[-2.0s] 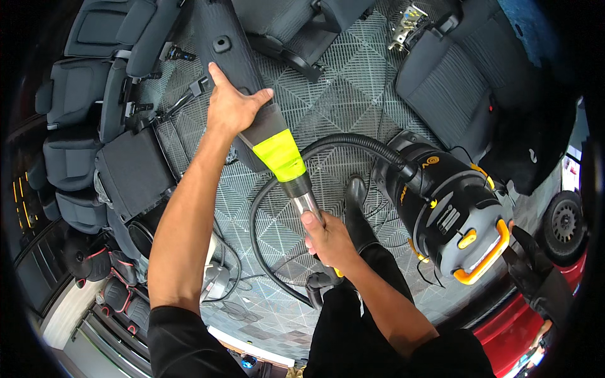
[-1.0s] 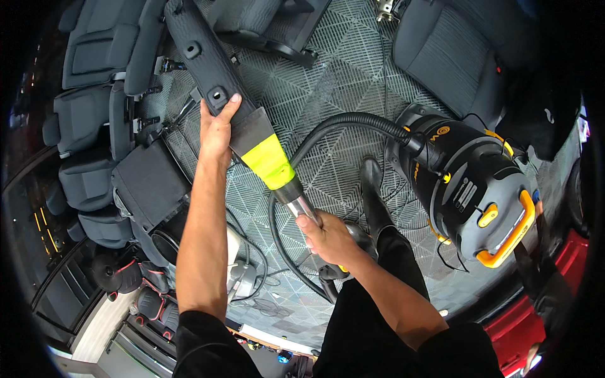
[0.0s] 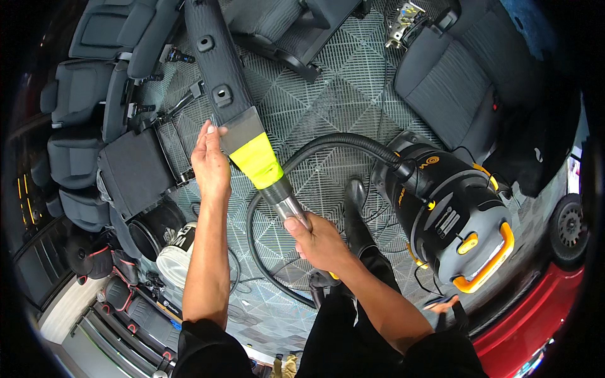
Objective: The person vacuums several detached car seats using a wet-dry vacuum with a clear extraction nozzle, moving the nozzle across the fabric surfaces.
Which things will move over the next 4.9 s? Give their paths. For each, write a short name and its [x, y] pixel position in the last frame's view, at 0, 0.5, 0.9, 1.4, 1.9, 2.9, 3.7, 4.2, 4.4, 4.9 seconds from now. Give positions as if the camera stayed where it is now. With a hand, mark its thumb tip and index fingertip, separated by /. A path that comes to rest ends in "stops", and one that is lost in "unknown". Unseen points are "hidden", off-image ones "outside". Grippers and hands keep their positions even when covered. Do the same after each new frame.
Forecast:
vacuum wand with clear yellow-taped nozzle and hose: [269, 180] [279, 194] [282, 207] [286, 217] [290, 225] [237, 102] [244, 128] [248, 126] [248, 130] [222, 42]
left hand: [209, 127]/[224, 129] [215, 143]/[232, 139] [221, 152]/[238, 149] [226, 163]/[244, 162] [231, 172]/[245, 170] [197, 68]/[216, 71] [203, 85]/[222, 93] [209, 86]/[224, 94] [208, 89]/[227, 98] [183, 25]/[202, 28]
right hand: [286, 221]/[293, 233] [288, 233]/[295, 248] [292, 244]/[296, 257] [295, 253]/[299, 264] [299, 260]/[301, 268] [235, 139]/[247, 161] [239, 173]/[242, 194] [245, 174]/[245, 201] [244, 176]/[242, 202] [220, 64]/[227, 97]

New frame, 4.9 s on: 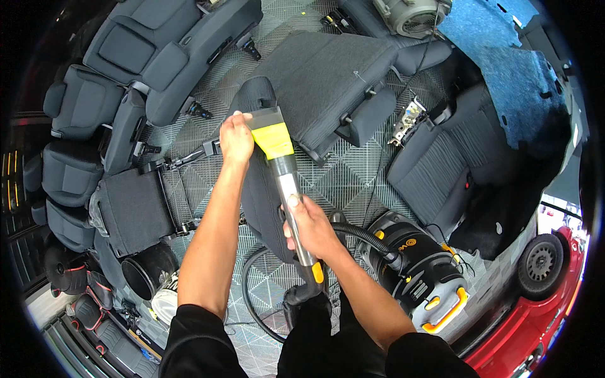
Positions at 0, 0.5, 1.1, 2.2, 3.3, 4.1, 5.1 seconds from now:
vacuum wand with clear yellow-taped nozzle and hose: [280, 155] [280, 158] [281, 181] [278, 197] [279, 121] [288, 154] [291, 169]
left hand: [236, 113]/[250, 117] [241, 115]/[252, 122] [243, 135]/[253, 143] [245, 148]/[251, 157] [239, 88]/[250, 98] [252, 107]/[261, 115] [256, 119]/[264, 129]
right hand: [292, 195]/[284, 210] [294, 191]/[278, 214] [297, 214]/[281, 237] [290, 227]/[279, 247] [292, 143]/[279, 176] [296, 184]/[282, 209] [298, 202]/[282, 229]

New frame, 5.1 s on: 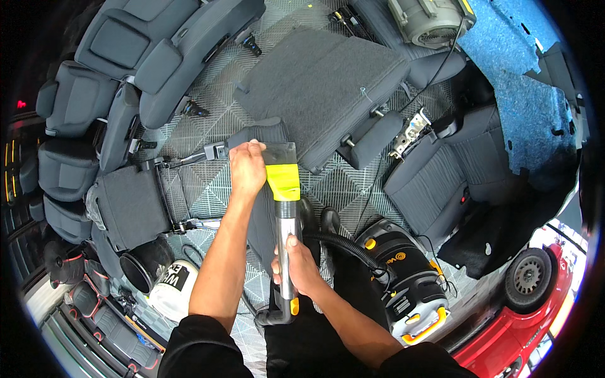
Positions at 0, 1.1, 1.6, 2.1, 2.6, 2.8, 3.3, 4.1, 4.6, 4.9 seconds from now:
vacuum wand with clear yellow-taped nozzle and hose: [286, 198] [290, 232] [268, 256] [213, 176] [253, 188] [248, 188] [234, 190] [217, 200] [213, 197] [205, 201]
left hand: [252, 141]/[261, 148] [264, 173]/[268, 181] [225, 224]/[238, 220] [161, 308]/[157, 265] [131, 235]/[152, 205] [132, 233]/[151, 204] [125, 237]/[143, 209] [145, 223]/[158, 202] [178, 207]/[188, 192] [177, 211]/[185, 197]
right hand: [292, 235]/[276, 254] [292, 266]/[278, 281] [259, 300]/[256, 304] [180, 230]/[178, 225] [297, 190]/[303, 182] [291, 190]/[294, 177] [278, 189]/[288, 174] [266, 197]/[294, 176] [258, 200]/[293, 176] [251, 203]/[296, 176]

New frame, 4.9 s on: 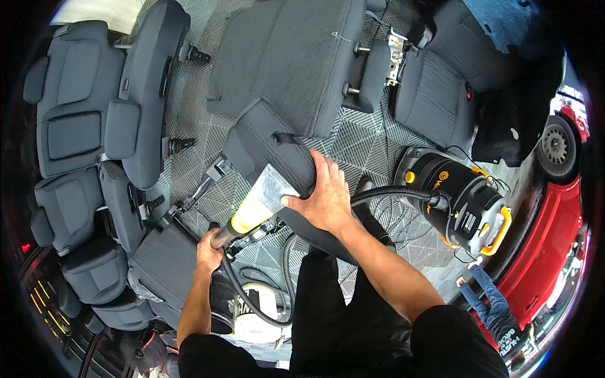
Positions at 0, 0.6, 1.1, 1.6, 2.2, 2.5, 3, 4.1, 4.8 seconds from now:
vacuum wand with clear yellow-taped nozzle and hose: [242, 223] [251, 185] [265, 119] [235, 151] [221, 167] [223, 172] [226, 180] [229, 192] [209, 224]
left hand: [219, 246]/[220, 229] [183, 311]/[174, 271] [120, 254]/[134, 185] [139, 269]/[143, 226] [166, 242]/[164, 217] [166, 244]/[164, 221] [159, 272]/[155, 247] [212, 218]/[211, 201] [186, 277]/[180, 259]
right hand: [289, 200]/[318, 150] [308, 137]/[313, 113] [293, 127]/[279, 126] [283, 134]/[280, 125] [274, 140]/[288, 123] [272, 142]/[288, 124] [268, 148]/[288, 126] [266, 168]/[299, 119] [243, 177]/[296, 100]

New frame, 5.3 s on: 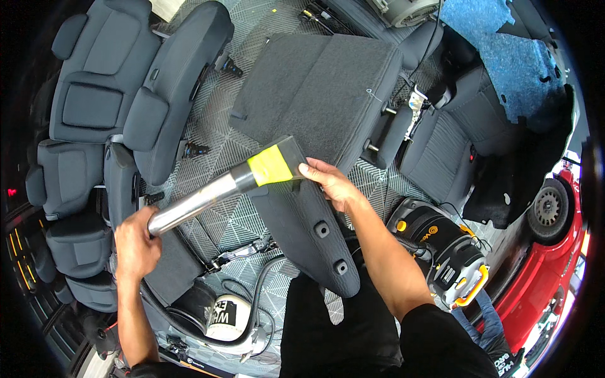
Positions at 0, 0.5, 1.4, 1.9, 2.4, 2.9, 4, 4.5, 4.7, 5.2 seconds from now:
vacuum wand with clear yellow-taped nozzle and hose: [255, 172] [233, 197] [242, 203] [225, 271] [311, 240] [305, 229] [313, 253] [308, 271] [306, 272] [314, 287]
left hand: [151, 237]/[156, 215] [186, 237]/[187, 222] [229, 226]/[228, 212] [211, 317]/[204, 302] [221, 341]/[218, 308] [218, 355]/[219, 308] [231, 353]/[235, 322] [221, 349]/[226, 323] [222, 347]/[225, 322] [265, 364]/[258, 344]
right hand: [300, 162]/[305, 159] [279, 182]/[311, 157] [274, 191]/[291, 142] [271, 237]/[309, 173] [340, 217]/[328, 207] [322, 216]/[311, 203] [332, 234]/[319, 219] [335, 248]/[326, 227] [335, 249]/[328, 227] [338, 251]/[331, 227]

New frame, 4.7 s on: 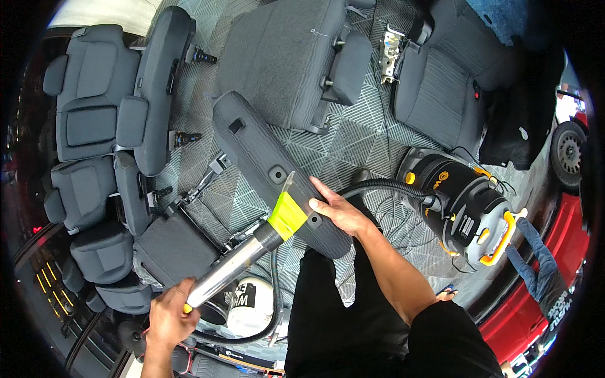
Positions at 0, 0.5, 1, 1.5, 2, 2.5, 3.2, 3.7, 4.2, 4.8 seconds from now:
vacuum wand with clear yellow-taped nozzle and hose: [278, 228] [292, 245] [262, 237] [265, 234] [263, 220] [267, 217] [269, 211] [262, 214] [248, 221] [309, 289]
left hand: [193, 309]/[192, 280] [248, 335]/[236, 310] [205, 302]/[203, 282] [226, 291]/[225, 277] [236, 240]/[237, 225] [255, 226]/[253, 215] [254, 218]/[252, 208] [250, 223]/[248, 213] [239, 261]/[235, 254] [248, 332]/[244, 318]
right hand: [312, 201]/[311, 181] [315, 202]/[314, 180] [303, 209]/[316, 176] [301, 206]/[321, 172] [295, 213]/[328, 163] [291, 207]/[264, 174] [280, 231]/[265, 205] [275, 232]/[261, 204] [259, 233]/[250, 207] [326, 267]/[336, 245]

